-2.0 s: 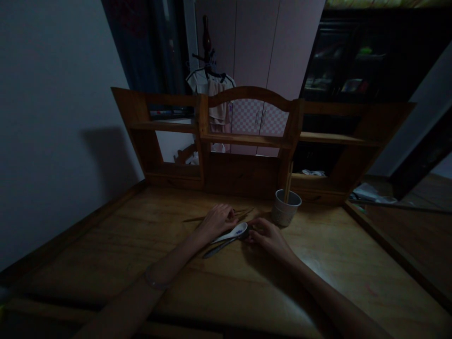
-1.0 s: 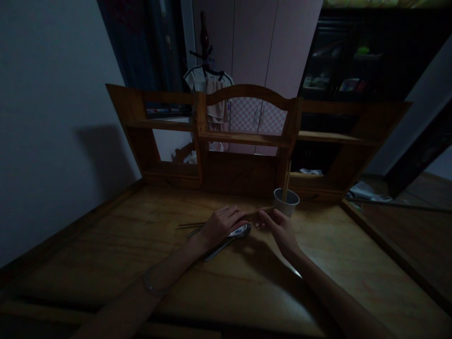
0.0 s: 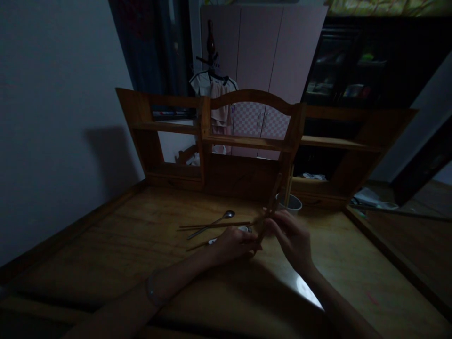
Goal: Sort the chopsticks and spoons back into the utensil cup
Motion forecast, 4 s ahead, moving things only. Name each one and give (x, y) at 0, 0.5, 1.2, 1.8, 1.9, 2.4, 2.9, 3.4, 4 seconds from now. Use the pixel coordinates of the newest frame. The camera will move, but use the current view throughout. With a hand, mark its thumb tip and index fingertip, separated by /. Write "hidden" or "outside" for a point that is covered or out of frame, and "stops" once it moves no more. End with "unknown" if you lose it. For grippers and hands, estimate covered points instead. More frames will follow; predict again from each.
pair of light brown wooden chopsticks: (269, 211) (271, 217) (267, 216) (267, 215) (267, 216) (267, 217) (268, 219) (269, 222) (270, 218)
right hand: (269, 223)/(267, 216) (274, 219)/(271, 215) (267, 223)/(266, 221) (268, 224)/(265, 219) (267, 225)/(262, 217) (268, 224)/(260, 217) (270, 224)/(267, 202) (269, 226)/(262, 212) (270, 224)/(263, 216)

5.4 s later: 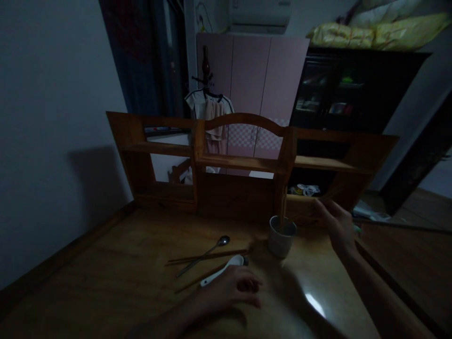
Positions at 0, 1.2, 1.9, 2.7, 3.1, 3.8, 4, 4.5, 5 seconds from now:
dark brown chopstick: (208, 255) (208, 255) (208, 255) (214, 254) (219, 231) (242, 215) (262, 238) (286, 259) (283, 261)
dark brown chopstick: (208, 258) (208, 258) (208, 258) (208, 258) (221, 265) (274, 224) (304, 237) (291, 261) (287, 263)
left hand: (262, 308)/(264, 287) (262, 307)/(262, 292) (263, 305)/(263, 291) (221, 255)/(223, 253) (224, 229)/(225, 229) (244, 221)/(240, 218) (266, 237)/(260, 234) (284, 265)/(285, 262) (281, 279)/(283, 272)
right hand: (317, 202)/(315, 208) (296, 212)/(294, 216) (309, 203)/(313, 190) (268, 255)/(256, 255) (255, 254)/(251, 256) (292, 212)/(288, 207) (308, 215)/(305, 209) (297, 245)/(292, 236) (291, 248)/(289, 248)

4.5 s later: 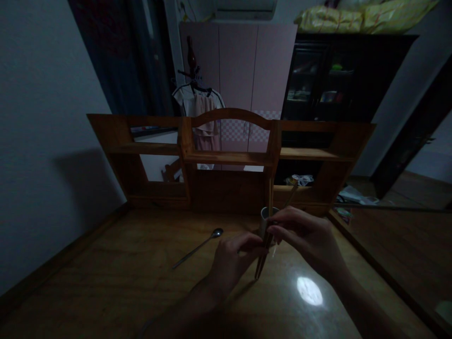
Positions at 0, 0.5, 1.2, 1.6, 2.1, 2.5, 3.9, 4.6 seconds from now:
dark brown chopstick: (266, 244) (265, 246) (318, 193) (305, 201) (295, 208) (295, 209) stops
dark brown chopstick: (268, 245) (267, 247) (318, 195) (305, 203) (295, 209) (296, 211) (298, 214) (298, 214)
left hand: (267, 250)/(267, 247) (266, 262)/(268, 256) (262, 282)/(258, 290) (255, 278)/(263, 296) (257, 293)/(270, 293) (257, 295)/(270, 296) (221, 228)/(224, 228) (227, 241)/(226, 241)
right hand: (273, 231)/(270, 223) (270, 234)/(269, 234) (362, 180)/(356, 177) unknown

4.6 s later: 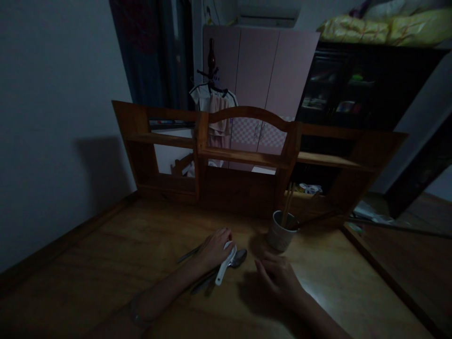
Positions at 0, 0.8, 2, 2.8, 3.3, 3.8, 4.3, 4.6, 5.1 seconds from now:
metal tablespoon: (217, 272) (217, 276) (252, 284) (297, 223) (291, 224) stops
white ceramic soup spoon: (226, 263) (226, 263) (226, 263) (226, 263) (226, 263) (223, 261) (229, 236) (261, 203) (286, 215)
left hand: (233, 242)/(232, 242) (234, 239)/(234, 242) (235, 241)/(236, 244) (236, 240)/(236, 242) (236, 239)/(235, 242) (237, 242)/(235, 245) (232, 218)/(231, 220) (256, 185)/(253, 185) (286, 200)/(284, 197)
right hand: (259, 266)/(265, 280) (251, 267)/(238, 260) (298, 285)/(289, 280) (308, 216)/(297, 217) (297, 227)/(288, 224) (283, 237)/(279, 232) (248, 258)/(249, 272) (249, 258)/(253, 270) (250, 258)/(251, 267)

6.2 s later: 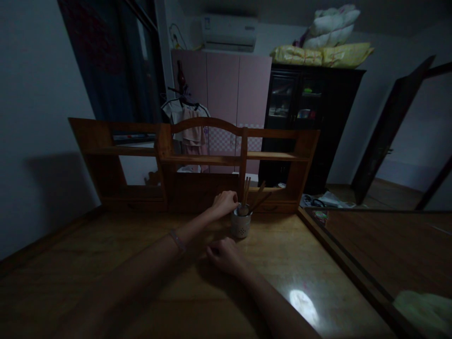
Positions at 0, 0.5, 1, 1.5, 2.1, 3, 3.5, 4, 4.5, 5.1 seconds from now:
long thin metal spoon: (168, 243) (168, 243) (168, 243) (189, 216) (217, 179) (235, 199) (237, 203) stops
left hand: (239, 204)/(237, 202) (211, 194)/(208, 196) (195, 234)/(189, 228) unknown

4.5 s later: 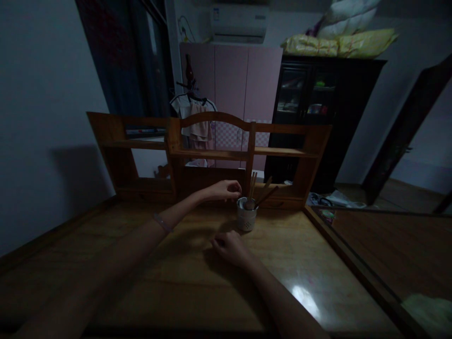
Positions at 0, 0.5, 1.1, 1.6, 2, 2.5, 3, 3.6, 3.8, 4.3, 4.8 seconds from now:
pair of light brown wooden chopsticks: (263, 192) (263, 192) (263, 192) (263, 192) (263, 192) (263, 192) (263, 192) (263, 192) (263, 192) (240, 194) (212, 203)
metal tablespoon: (250, 204) (250, 204) (250, 204) (250, 204) (250, 204) (250, 204) (250, 204) (250, 204) (250, 204) (227, 204) (201, 218)
white ceramic soup spoon: (241, 204) (241, 204) (241, 204) (241, 204) (241, 204) (241, 204) (241, 204) (241, 204) (241, 204) (224, 203) hidden
long thin metal spoon: (241, 198) (241, 197) (241, 197) hidden hidden hidden hidden hidden hidden (222, 194) (204, 210)
white utensil cup: (246, 215) (246, 215) (246, 215) (246, 215) (246, 215) (246, 215) (246, 215) (246, 216) (244, 215) (233, 220) (222, 225)
left hand: (240, 196)/(242, 193) (240, 190)/(241, 184) (203, 211)/(201, 215) (204, 222)/(199, 229) (202, 224)/(204, 225) (198, 226)/(201, 231) (197, 229)/(201, 232) (196, 229)/(201, 233) (196, 227)/(201, 231) (202, 217)/(209, 208) (203, 220)/(214, 215)
right hand: (214, 241)/(217, 248) (214, 241)/(218, 249) (215, 238)/(219, 247) (215, 238)/(212, 236) (220, 234)/(216, 231) (239, 223)/(235, 220) unknown

